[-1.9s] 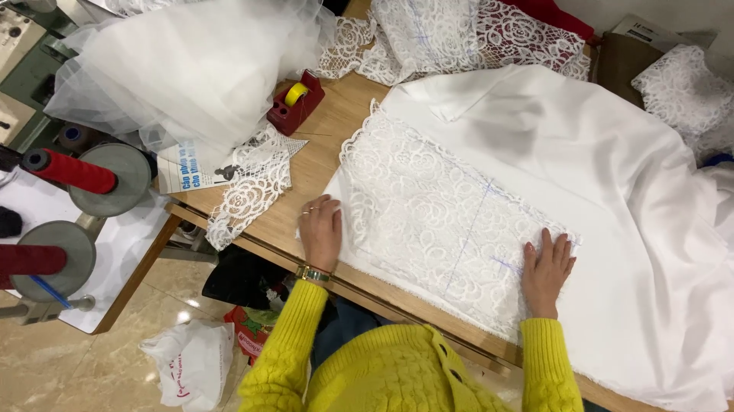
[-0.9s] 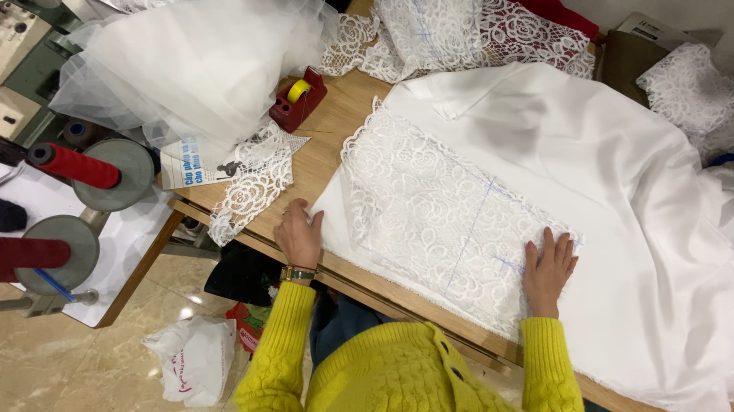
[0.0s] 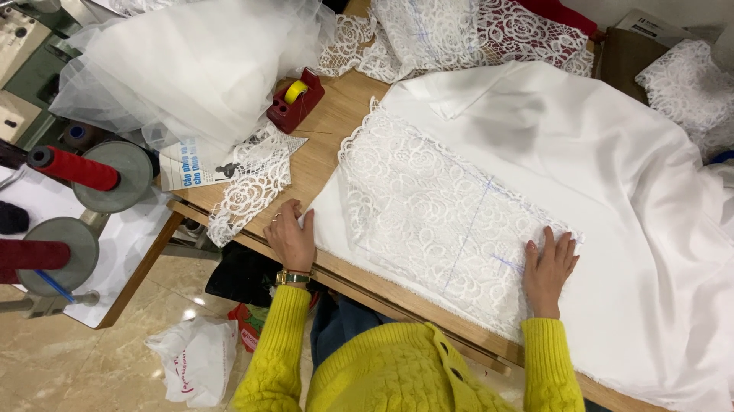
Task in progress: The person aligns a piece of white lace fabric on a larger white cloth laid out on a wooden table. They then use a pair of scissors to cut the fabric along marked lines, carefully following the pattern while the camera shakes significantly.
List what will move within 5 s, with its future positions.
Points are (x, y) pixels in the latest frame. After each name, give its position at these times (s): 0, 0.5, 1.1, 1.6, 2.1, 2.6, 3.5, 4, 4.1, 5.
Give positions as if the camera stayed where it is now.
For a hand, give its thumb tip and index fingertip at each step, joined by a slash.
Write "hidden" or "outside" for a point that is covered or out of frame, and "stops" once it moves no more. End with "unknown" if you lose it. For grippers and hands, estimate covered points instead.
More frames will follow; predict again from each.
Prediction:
left hand: (311, 212)/(298, 206) (339, 223)/(321, 192) (306, 210)/(290, 195) (309, 211)/(294, 198) (309, 208)/(292, 197) (291, 216)/(282, 204) (299, 214)/(294, 222) (329, 223)/(311, 206) (362, 236)/(352, 212) (406, 261)/(400, 231)
right hand: (531, 242)/(547, 229) (539, 250)/(556, 239) (541, 248)/(559, 236) (540, 246)/(559, 234) (541, 248)/(558, 239) (544, 253)/(563, 242) (540, 274)/(560, 260) (542, 277)/(563, 264) (541, 278)/(561, 266) (552, 290)/(560, 295)

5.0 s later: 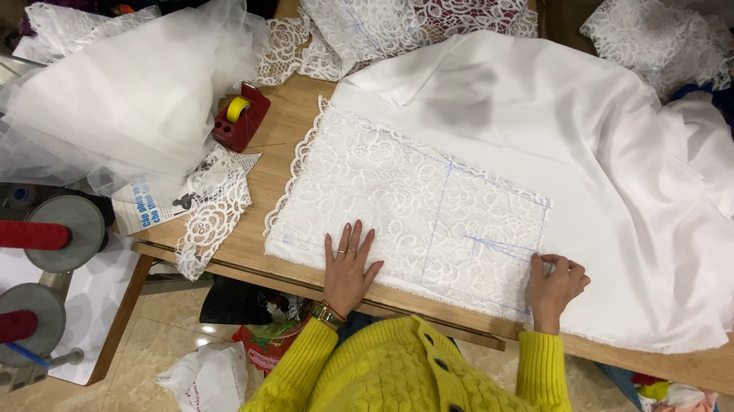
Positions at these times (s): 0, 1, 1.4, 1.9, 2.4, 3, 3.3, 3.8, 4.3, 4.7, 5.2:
left hand: (384, 261)/(373, 231) (383, 259)/(372, 229) (383, 259)/(372, 229) (378, 252)/(366, 224) (379, 252)/(366, 220) (468, 287)/(474, 259) (508, 297)/(514, 269) (453, 220)/(461, 201) (336, 122)/(347, 105) (321, 117)/(320, 110) (327, 106)/(324, 89)
right hand: (536, 259)/(545, 263) (540, 260)/(546, 262) (538, 261)/(544, 266) (538, 260)/(544, 265) (548, 262)/(561, 250) (586, 303)/(600, 294) (583, 313)/(603, 301) (584, 294)/(593, 281) (549, 216)/(558, 203) (544, 210)/(551, 207) (552, 205)/(557, 205)

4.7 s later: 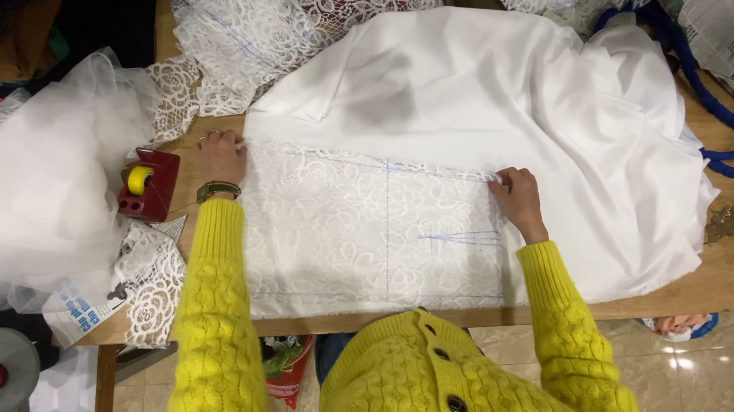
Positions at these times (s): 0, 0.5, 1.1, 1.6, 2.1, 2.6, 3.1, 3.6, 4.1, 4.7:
left hand: (243, 148)/(239, 141) (241, 138)/(231, 123) (332, 216)/(309, 192) (333, 251)/(302, 230) (322, 265)/(284, 247) (312, 266)/(279, 250) (392, 248)/(371, 220) (503, 208)/(494, 173) (505, 209)/(497, 174) (508, 205)/(508, 165)
right hand: (491, 184)/(498, 178) (497, 177)/(503, 175) (500, 178)/(505, 174) (498, 177)/(501, 173) (497, 173)/(502, 169) (493, 175)/(498, 167) (525, 242)/(544, 219) (594, 281)/(621, 265) (660, 195)/(679, 176) (624, 80)/(630, 86)

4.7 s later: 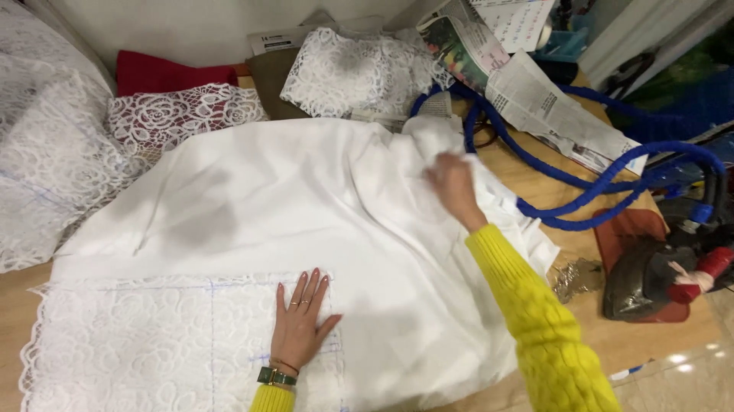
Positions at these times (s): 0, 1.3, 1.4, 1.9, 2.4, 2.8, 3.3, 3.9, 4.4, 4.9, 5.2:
large tailor's scissors: hidden hidden hidden (488, 161) (497, 183) (490, 178) (489, 180) (619, 188) (480, 239) (541, 236) (439, 259)
left hand: (341, 316)/(326, 277) (344, 313)/(328, 275) (344, 313)/(328, 275) (344, 314)/(328, 275) (342, 315)/(329, 279) (342, 314)/(329, 278) (341, 316)/(327, 279) (339, 316)/(325, 279) (498, 350)/(485, 265) (485, 356)/(469, 272) (454, 268)/(477, 264)
right hand: (431, 170)/(436, 175) (477, 143)/(473, 114) (484, 138)/(479, 118) (489, 166)/(497, 153) (514, 194)/(510, 171) (503, 192)/(508, 173) (537, 205)/(536, 177) (643, 257)/(668, 238) (494, 321)/(510, 291) (514, 310)/(540, 290) (477, 333)/(531, 300)

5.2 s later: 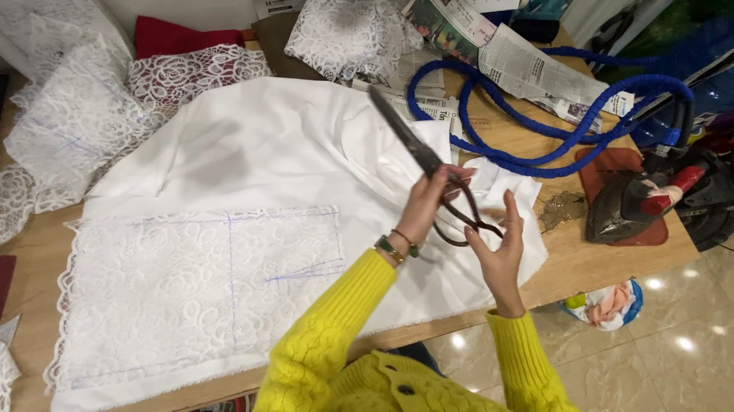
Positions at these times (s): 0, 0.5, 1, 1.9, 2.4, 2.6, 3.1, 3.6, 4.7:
large tailor's scissors: (430, 164) (322, 161) (316, 173) (275, 180) (279, 215) (319, 241) (398, 326) outside (365, 400)
left hand: (443, 167)/(464, 168) (314, 155)/(333, 139) (308, 170)/(325, 152) (258, 181)/(277, 168) (282, 212)/(302, 199) (324, 239)/(343, 227) (387, 361)/(399, 336) (337, 371)/(345, 344) (339, 343)/(345, 328)
right hand: (467, 230)/(511, 195) (567, 233)/(571, 254) (495, 204)/(522, 180) (507, 182)/(507, 188) (623, 181)/(627, 201) (532, 259)/(541, 259) (390, 364)/(400, 330) outside outside/(368, 391)

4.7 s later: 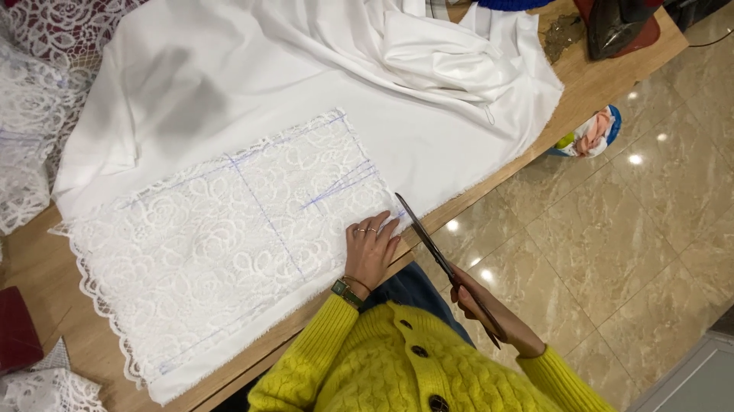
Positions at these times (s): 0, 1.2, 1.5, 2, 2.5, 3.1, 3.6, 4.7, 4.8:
large tailor's scissors: (447, 268) (445, 265) (432, 249) (428, 248) (422, 233) (416, 228) (404, 202) (381, 172) (381, 170)
left hand: (397, 235)/(398, 220) (391, 231)/(396, 225) (392, 231)/(396, 227) (393, 227)/(396, 218) (357, 139)/(350, 118) (359, 141)/(348, 117) (354, 137)/(345, 113) stops
right hand: (459, 288)/(443, 262) (453, 280)/(433, 263) (439, 255)/(422, 248) (431, 252)/(415, 264) (431, 241)/(417, 242) (419, 228)/(404, 234) (402, 203)/(396, 210) (376, 170)/(378, 186) (375, 169)/(378, 184)

